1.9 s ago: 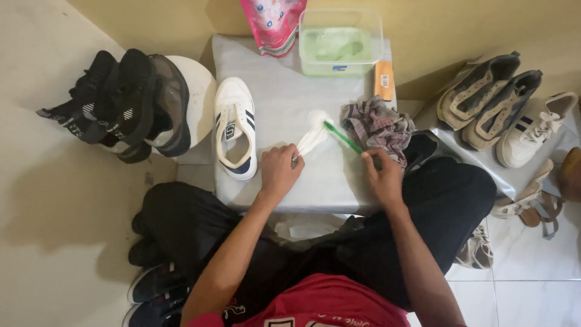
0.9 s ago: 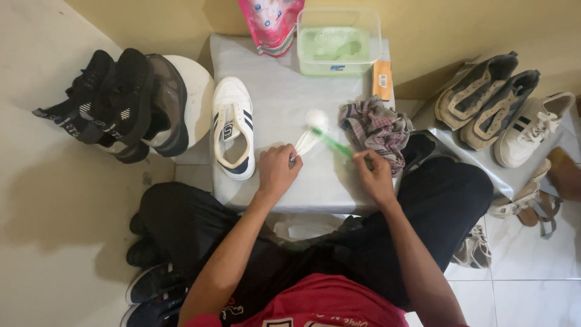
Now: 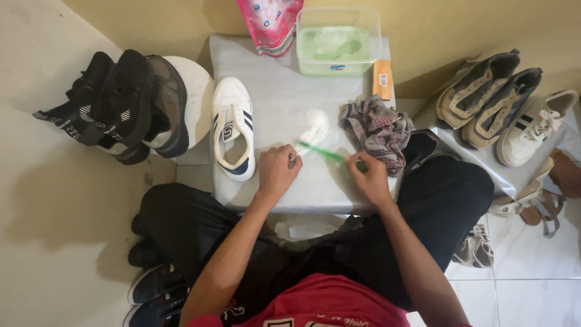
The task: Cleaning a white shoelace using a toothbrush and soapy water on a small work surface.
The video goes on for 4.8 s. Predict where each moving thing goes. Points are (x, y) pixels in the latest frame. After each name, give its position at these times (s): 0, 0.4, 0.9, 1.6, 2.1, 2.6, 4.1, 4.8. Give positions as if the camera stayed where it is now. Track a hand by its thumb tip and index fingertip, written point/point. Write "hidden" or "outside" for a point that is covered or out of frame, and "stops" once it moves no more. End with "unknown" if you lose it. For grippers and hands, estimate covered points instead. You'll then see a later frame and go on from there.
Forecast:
right hand: (345, 160)/(347, 165) (353, 158)/(349, 168) (357, 162)/(355, 181) (351, 162)/(352, 157) (349, 167)/(350, 161) (347, 164)/(344, 157) (343, 167)/(342, 156) (339, 171)/(337, 162)

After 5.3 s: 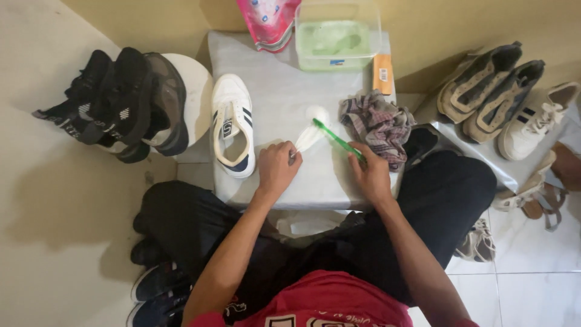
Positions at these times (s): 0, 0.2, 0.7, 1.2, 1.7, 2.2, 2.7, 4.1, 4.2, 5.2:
green toothbrush: (338, 140) (325, 152) (336, 142) (331, 146) (331, 147) (336, 142) (327, 155) (342, 150) (344, 145) (343, 133)
right hand: (350, 157)/(348, 146) (342, 166)/(338, 156) (350, 158)/(349, 149) (349, 160)/(344, 153) (352, 162)/(344, 152) (353, 157)/(347, 147) (348, 167)/(341, 158) (362, 162)/(355, 155) (362, 159)/(357, 150) (358, 153)/(353, 142)

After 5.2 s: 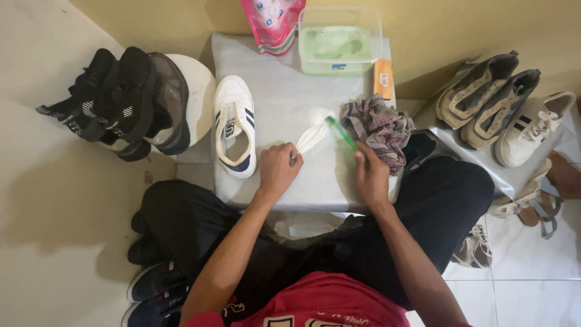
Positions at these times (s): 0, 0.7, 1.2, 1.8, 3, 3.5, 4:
green toothbrush: (345, 135) (345, 136) (335, 149) (330, 152) (337, 145) (332, 151) (332, 158)
right hand: (359, 155)/(354, 145) (359, 156)/(355, 150) (348, 163)/(346, 154) (344, 165)/(341, 156) (348, 161)/(347, 150) (344, 163)/(343, 154) (345, 170)/(344, 161)

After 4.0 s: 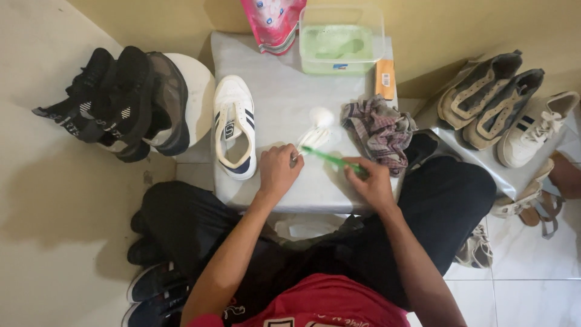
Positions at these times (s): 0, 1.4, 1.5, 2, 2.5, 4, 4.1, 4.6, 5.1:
green toothbrush: (332, 159) (341, 152) (347, 146) (333, 155) (338, 148) (336, 146) (329, 155) (337, 148) (340, 153)
right hand: (345, 171)/(345, 162) (353, 164)/(354, 157) (357, 161)/(356, 153) (346, 168)/(345, 160) (351, 162)/(348, 154) (348, 161)/(346, 151) (342, 168)/(342, 159) (349, 163)/(348, 154) (352, 167)/(351, 159)

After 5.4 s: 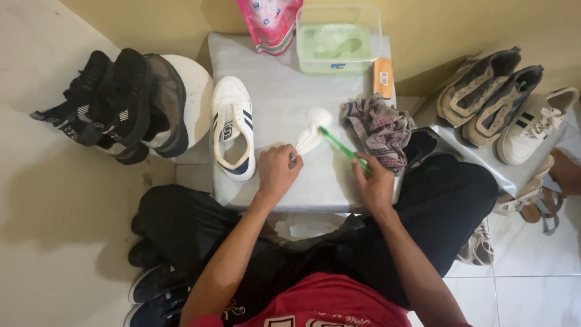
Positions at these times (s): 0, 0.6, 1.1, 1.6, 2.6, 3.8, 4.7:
green toothbrush: (342, 147) (343, 150) (335, 159) (348, 151) (331, 158) (328, 153) (338, 153)
right hand: (354, 164)/(354, 156) (355, 164)/(354, 157) (347, 172)/(347, 164) (360, 164)/(360, 157) (341, 168)/(341, 160) (342, 166)/(341, 158) (350, 165)/(352, 157)

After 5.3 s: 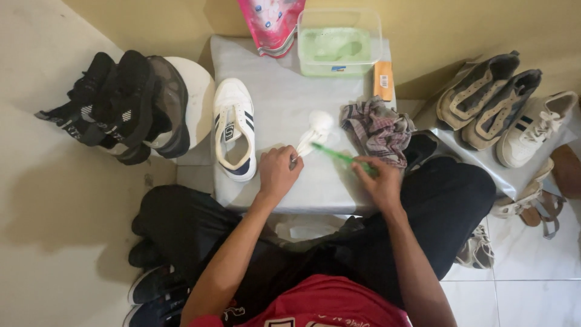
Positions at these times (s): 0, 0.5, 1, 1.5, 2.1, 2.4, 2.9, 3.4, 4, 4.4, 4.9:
green toothbrush: (341, 156) (340, 158) (344, 137) (352, 144) (341, 145) (340, 143) (331, 147) (335, 136) (340, 137) (333, 141) (344, 138)
left hand: (300, 158)/(295, 160) (299, 158)/(294, 160) (301, 147)/(296, 149) stops
right hand: (352, 168)/(356, 161) (351, 168)/(354, 160) (362, 154)/(372, 151) (364, 155)/(362, 147) (358, 158)/(352, 147) (357, 159)/(351, 147) (350, 160)/(344, 150) (351, 154)/(345, 140) (350, 156)/(346, 142) (352, 157)/(347, 146) (358, 152)/(353, 141)

